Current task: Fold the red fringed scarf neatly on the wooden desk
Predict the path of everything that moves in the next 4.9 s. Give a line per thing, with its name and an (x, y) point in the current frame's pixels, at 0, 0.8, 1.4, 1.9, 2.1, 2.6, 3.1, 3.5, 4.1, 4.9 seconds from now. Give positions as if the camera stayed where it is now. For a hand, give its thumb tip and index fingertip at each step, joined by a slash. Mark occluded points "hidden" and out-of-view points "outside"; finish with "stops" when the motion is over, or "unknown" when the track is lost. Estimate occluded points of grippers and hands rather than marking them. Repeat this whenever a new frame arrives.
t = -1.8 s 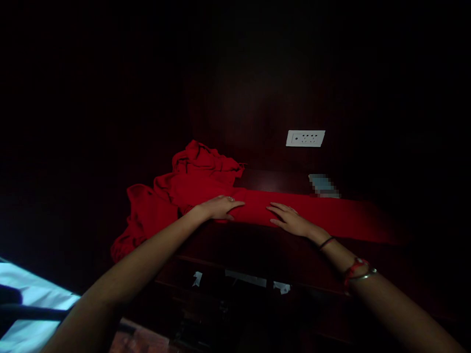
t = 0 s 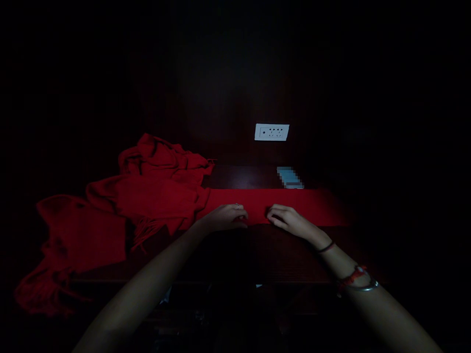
red fringed scarf: (235, 203) (237, 204) (240, 206) (243, 207) (241, 209) (241, 207) (244, 207) (245, 207) (240, 204) (241, 204)
left hand: (247, 223)/(247, 221) (244, 227)/(245, 226) (250, 224)/(254, 210) (248, 213)/(246, 199) (246, 217)/(241, 201) unknown
right hand: (269, 218)/(267, 223) (271, 226)/(271, 229) (273, 215)/(269, 201) unknown

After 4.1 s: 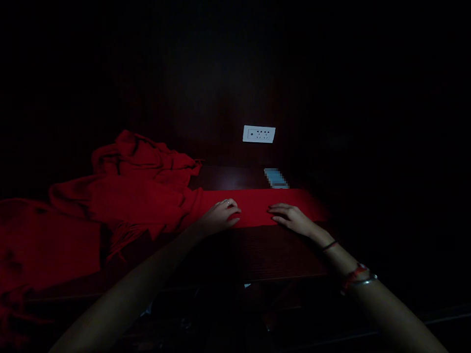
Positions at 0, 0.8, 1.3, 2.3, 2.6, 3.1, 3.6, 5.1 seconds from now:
left hand: (238, 220)/(240, 214) (242, 226)/(242, 223) (240, 223)/(238, 224) (238, 220)/(237, 205) (254, 225)/(258, 212) (241, 216)/(247, 217) (246, 219)/(246, 219) (252, 230)/(262, 224)
right hand: (270, 218)/(264, 213) (254, 221)/(254, 222) (253, 223)/(253, 224) (277, 218)/(275, 207) (316, 216)/(310, 216) (306, 220)/(299, 216) (303, 220)/(298, 219) (277, 221)/(281, 208)

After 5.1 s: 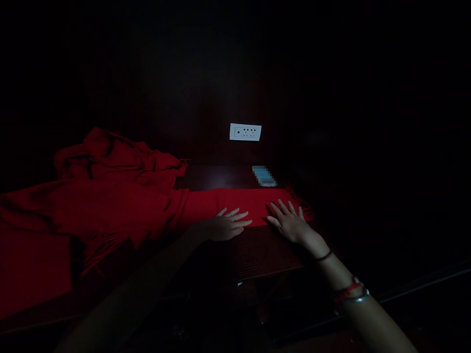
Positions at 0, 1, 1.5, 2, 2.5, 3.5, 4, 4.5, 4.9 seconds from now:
left hand: (242, 228)/(252, 221) (224, 224)/(215, 197) (219, 229)/(219, 205) unknown
right hand: (266, 217)/(270, 204) (247, 212)/(249, 198) unknown

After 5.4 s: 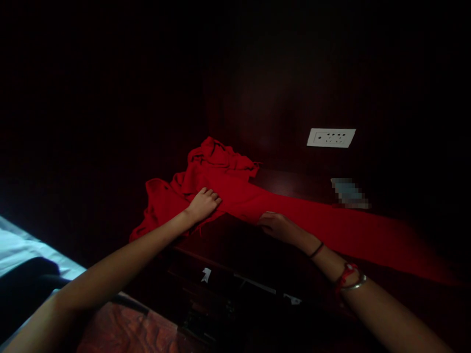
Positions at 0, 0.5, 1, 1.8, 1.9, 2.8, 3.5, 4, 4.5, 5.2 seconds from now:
left hand: (218, 205)/(221, 204) (245, 218)/(246, 217) (247, 217)/(245, 216) (257, 225)/(255, 225) (259, 226)/(257, 226) (259, 230)/(264, 228) (256, 225)/(265, 221) (242, 219)/(249, 221) (251, 225)/(251, 223) (241, 217)/(246, 218)
right hand: (262, 227)/(256, 229) (275, 229)/(268, 227) (271, 227)/(268, 227) (281, 229)/(278, 232) (280, 228)/(279, 232) (290, 242)/(278, 230) (283, 242)/(276, 223) (262, 230)/(260, 229) (266, 224)/(266, 228) (269, 227)/(269, 230)

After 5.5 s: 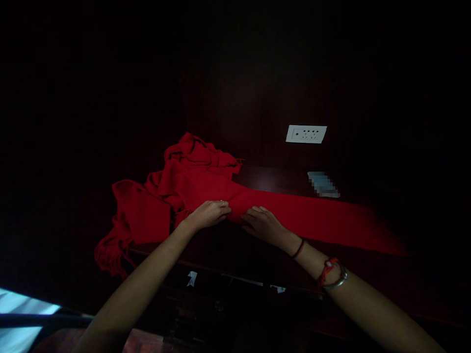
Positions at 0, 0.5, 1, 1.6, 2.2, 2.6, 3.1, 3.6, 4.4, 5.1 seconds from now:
left hand: (225, 216)/(227, 216) (228, 212)/(228, 212) (233, 213)/(231, 214) (232, 211)/(230, 211) (227, 206)/(224, 207) (224, 204)/(227, 202) (227, 208)/(229, 203) (206, 194)/(217, 183) (252, 206)/(257, 187) (247, 198)/(250, 193)
right hand: (244, 227)/(244, 221) (239, 221)/(240, 218) (241, 216)/(242, 215) (238, 212)/(241, 214) (238, 210)/(239, 209) (244, 204)/(245, 207) (243, 203)/(242, 203) (269, 189)/(267, 192) stops

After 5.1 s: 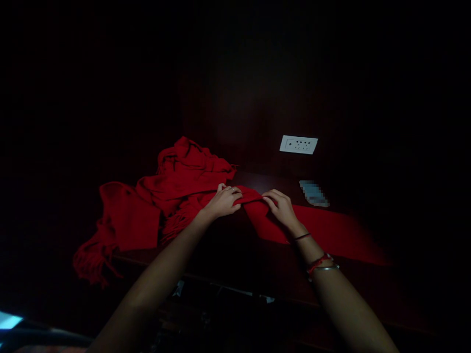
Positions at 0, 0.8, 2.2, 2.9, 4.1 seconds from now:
left hand: (240, 204)/(243, 199) (229, 196)/(231, 193) (210, 178)/(214, 169) (198, 218)/(206, 216) (190, 201)/(195, 199)
right hand: (264, 197)/(260, 199) (265, 196)/(261, 197) (265, 194)/(260, 196) (258, 204)/(256, 207) (242, 223)/(238, 222)

